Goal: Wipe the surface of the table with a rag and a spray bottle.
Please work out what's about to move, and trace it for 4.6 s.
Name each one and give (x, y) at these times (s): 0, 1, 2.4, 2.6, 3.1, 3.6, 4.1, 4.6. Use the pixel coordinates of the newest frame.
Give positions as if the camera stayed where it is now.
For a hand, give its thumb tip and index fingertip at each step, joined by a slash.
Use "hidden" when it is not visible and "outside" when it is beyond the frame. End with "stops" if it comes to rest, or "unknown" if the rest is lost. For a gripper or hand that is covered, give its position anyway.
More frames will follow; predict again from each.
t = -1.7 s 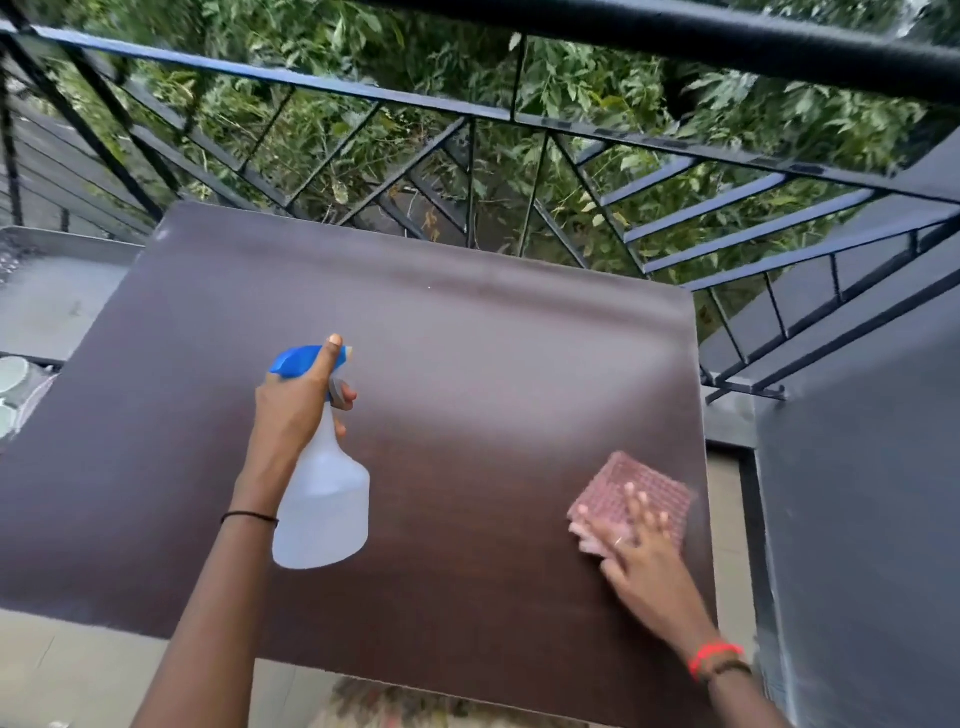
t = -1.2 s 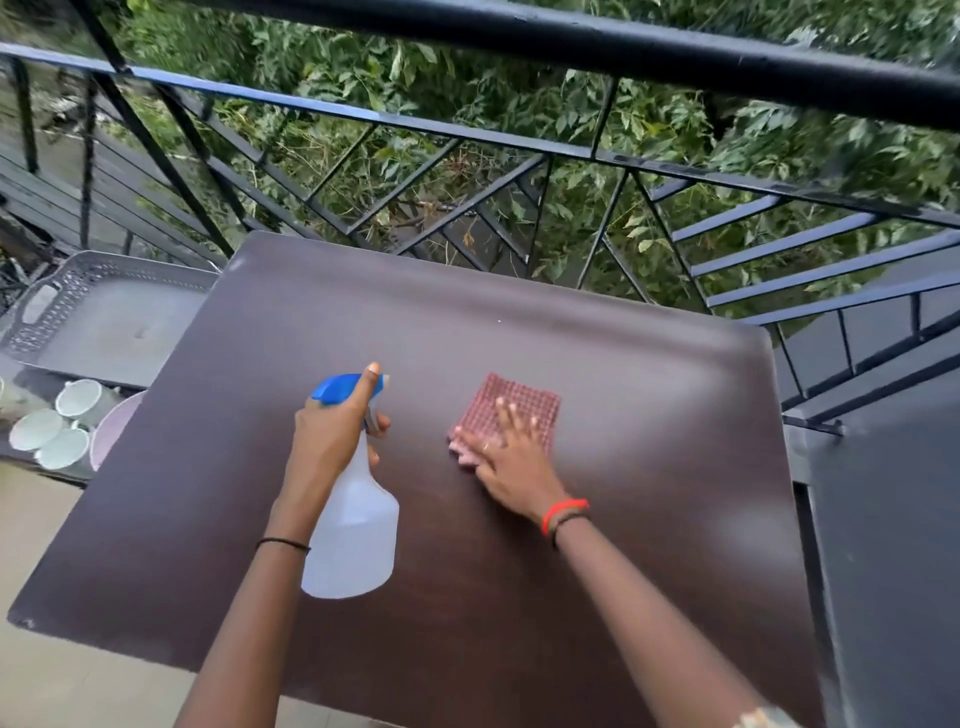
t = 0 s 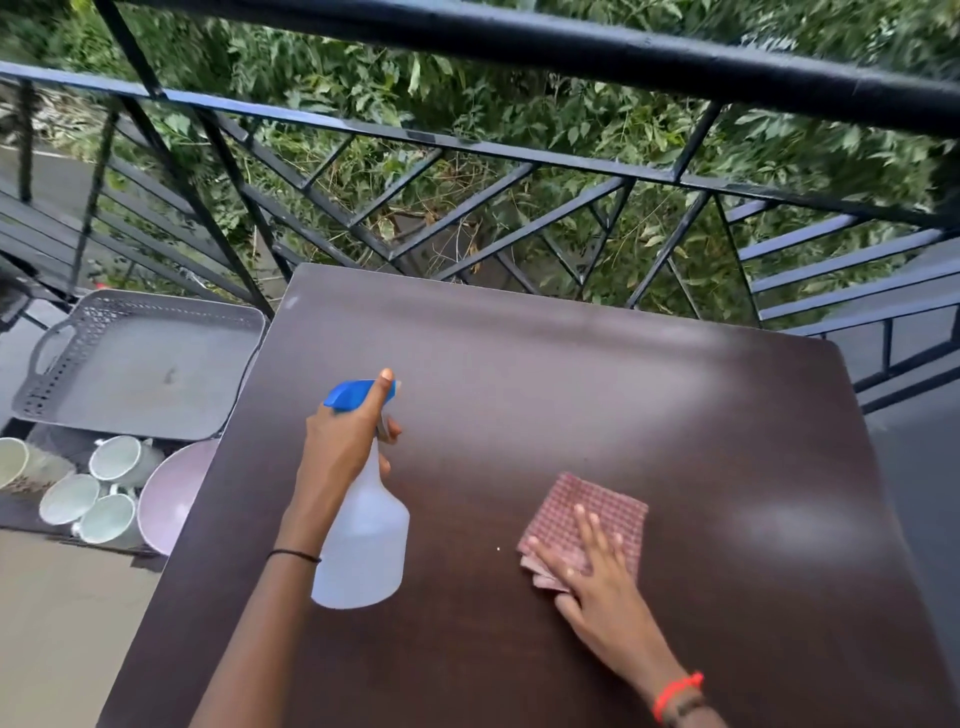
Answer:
spray bottle with blue nozzle: (363, 518) (337, 674) outside outside outside (3, 482) (68, 431) (56, 428)
red checkered rag: (585, 533) (679, 659) (275, 689) (334, 606) (153, 653) (327, 387) (315, 371) (281, 307)
left hand: (389, 367)/(402, 393) (356, 473)/(378, 488) outside/(33, 540) outside outside/(19, 467) (48, 332)/(63, 392) (104, 295)/(132, 333) (93, 296)/(109, 351)
right hand: (563, 594)/(531, 544) (643, 709)/(613, 657) outside/(218, 727) (320, 660)/(296, 611) outside/(104, 727) (309, 421)/(300, 396) (310, 401)/(293, 384) (269, 344)/(244, 327)

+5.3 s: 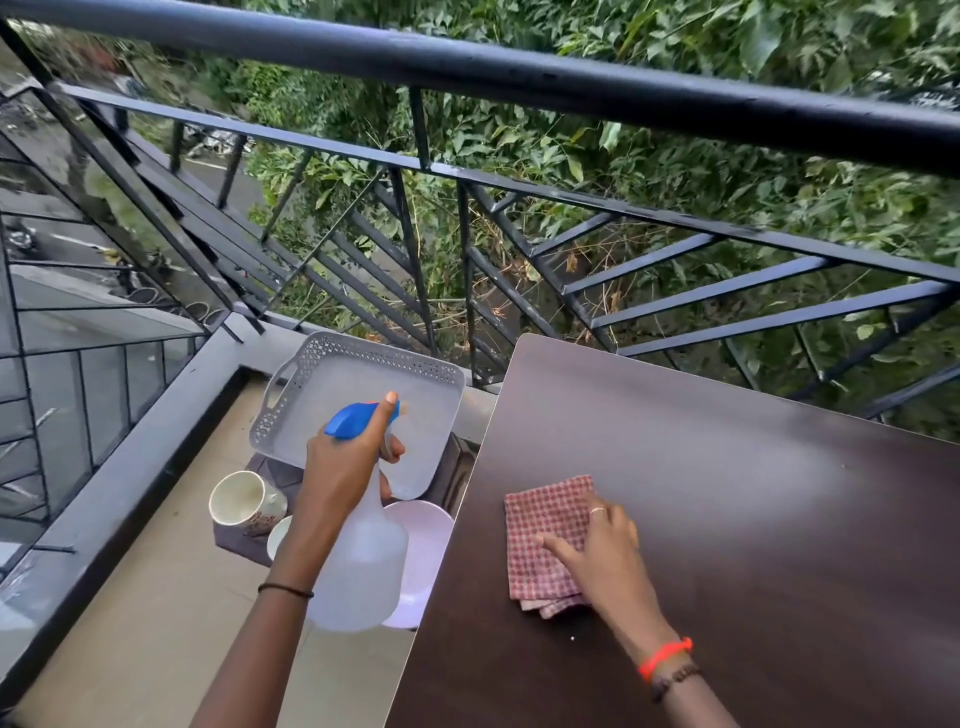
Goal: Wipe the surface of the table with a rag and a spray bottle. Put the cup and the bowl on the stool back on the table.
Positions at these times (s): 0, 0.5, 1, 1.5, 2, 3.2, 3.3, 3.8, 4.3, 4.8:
spray bottle with blue nozzle: (362, 537) (324, 504) (287, 423) (301, 398) stops
red checkered rag: (552, 543) (553, 564) (438, 477) (392, 430) (386, 426) (395, 427) stops
floral mug: (246, 503) (246, 503) (246, 503) (246, 503) (246, 503) (246, 503) (246, 503) (245, 494) (244, 494) (225, 490)
left hand: (387, 392)/(401, 431) (341, 388)/(348, 428) (293, 371)/(284, 391) (300, 355)/(303, 366) (310, 371)/(303, 372) (271, 454)/(220, 449) (276, 471)/(222, 467) (282, 492)/(228, 475) (275, 494)/(231, 478) (261, 486)/(216, 472)
right hand: (533, 535)/(582, 495) (539, 552)/(584, 546) (422, 469)/(434, 456) (383, 428)/(390, 419) (375, 425)/(391, 415) (329, 489)/(356, 482) (315, 501)/(350, 492) (304, 500)/(358, 497) (308, 506)/(354, 495) (300, 507)/(349, 488)

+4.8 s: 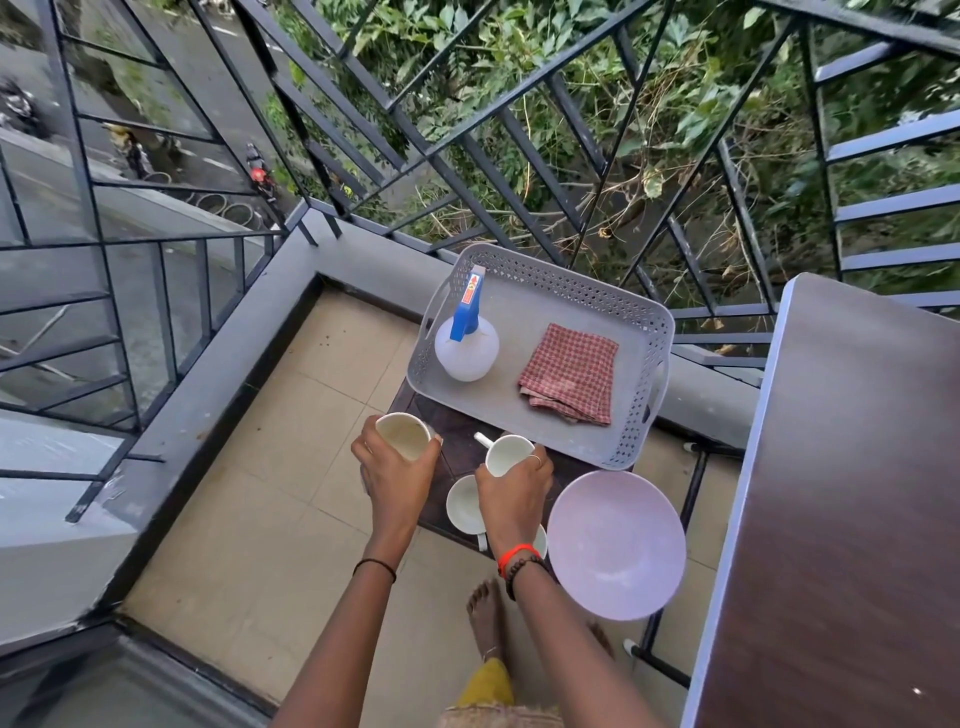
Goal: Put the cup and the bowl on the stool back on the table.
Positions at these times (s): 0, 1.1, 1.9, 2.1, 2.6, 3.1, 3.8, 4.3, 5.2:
floral mug: (402, 441) (542, 448) outside outside outside outside outside stops
small white cup: (509, 456) (719, 514) outside outside outside outside outside stops
small white cup: (538, 542) (538, 542) (538, 542) (538, 542) (538, 542) (538, 542) (538, 542) (538, 542) (509, 544)
left hand: (443, 440)/(382, 416) (631, 509)/(529, 416) outside outside outside outside outside (645, 584)/(608, 542) (477, 545)/(484, 472)
right hand: (485, 467)/(536, 447) (685, 516)/(744, 503) outside outside outside outside outside (955, 634)/(937, 597) (521, 572)/(516, 504)

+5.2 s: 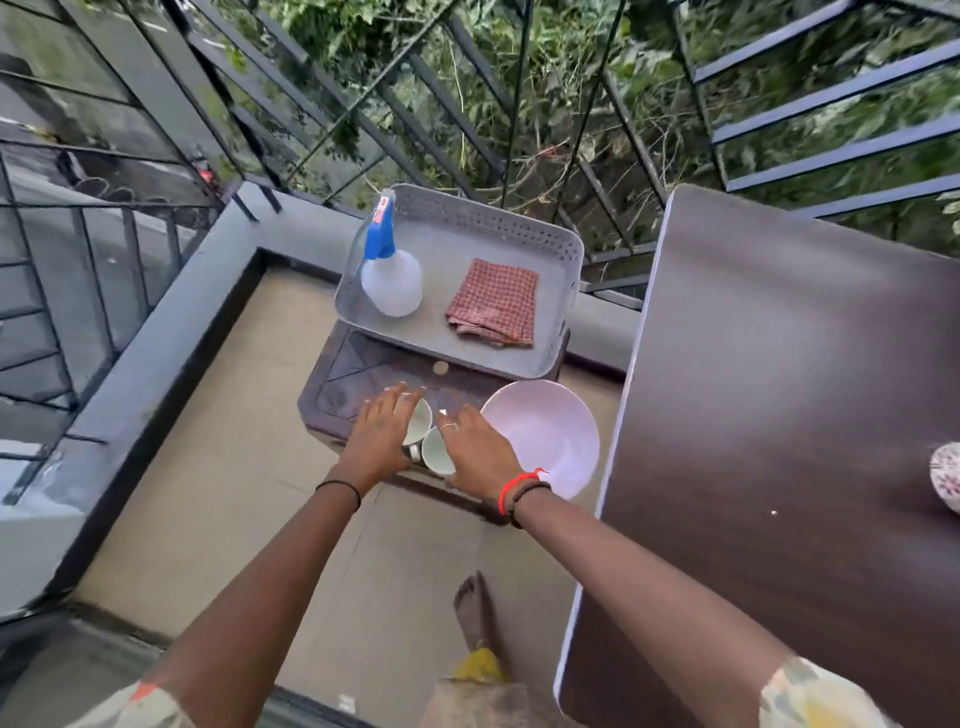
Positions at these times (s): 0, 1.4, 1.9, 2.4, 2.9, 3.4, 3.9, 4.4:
small white cup: (415, 422) (446, 375) (851, 495) outside outside outside outside outside
small white cup: (438, 450) (579, 439) (935, 592) outside outside outside outside outside
left hand: (412, 461)/(416, 395) (463, 417)/(448, 347) (921, 568)/(819, 451) outside outside outside outside/(848, 493) (505, 444)/(500, 453)
right hand: (449, 472)/(442, 413) (595, 494)/(618, 410) outside outside outside outside outside (732, 425)/(708, 417)

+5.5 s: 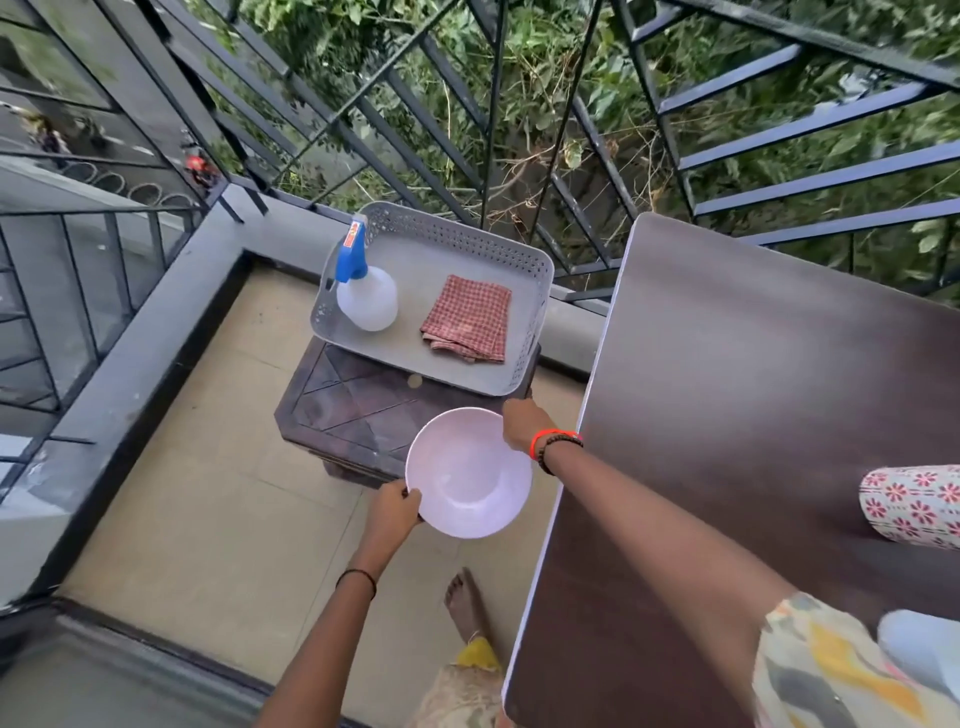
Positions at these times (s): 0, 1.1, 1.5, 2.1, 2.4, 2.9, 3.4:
pink bowl: (468, 471) (727, 435) outside outside outside outside outside
left hand: (416, 495)/(416, 509) (640, 368)/(632, 419) outside outside outside outside outside
right hand: (521, 418)/(515, 416) (842, 445)/(846, 471) outside outside outside outside outside

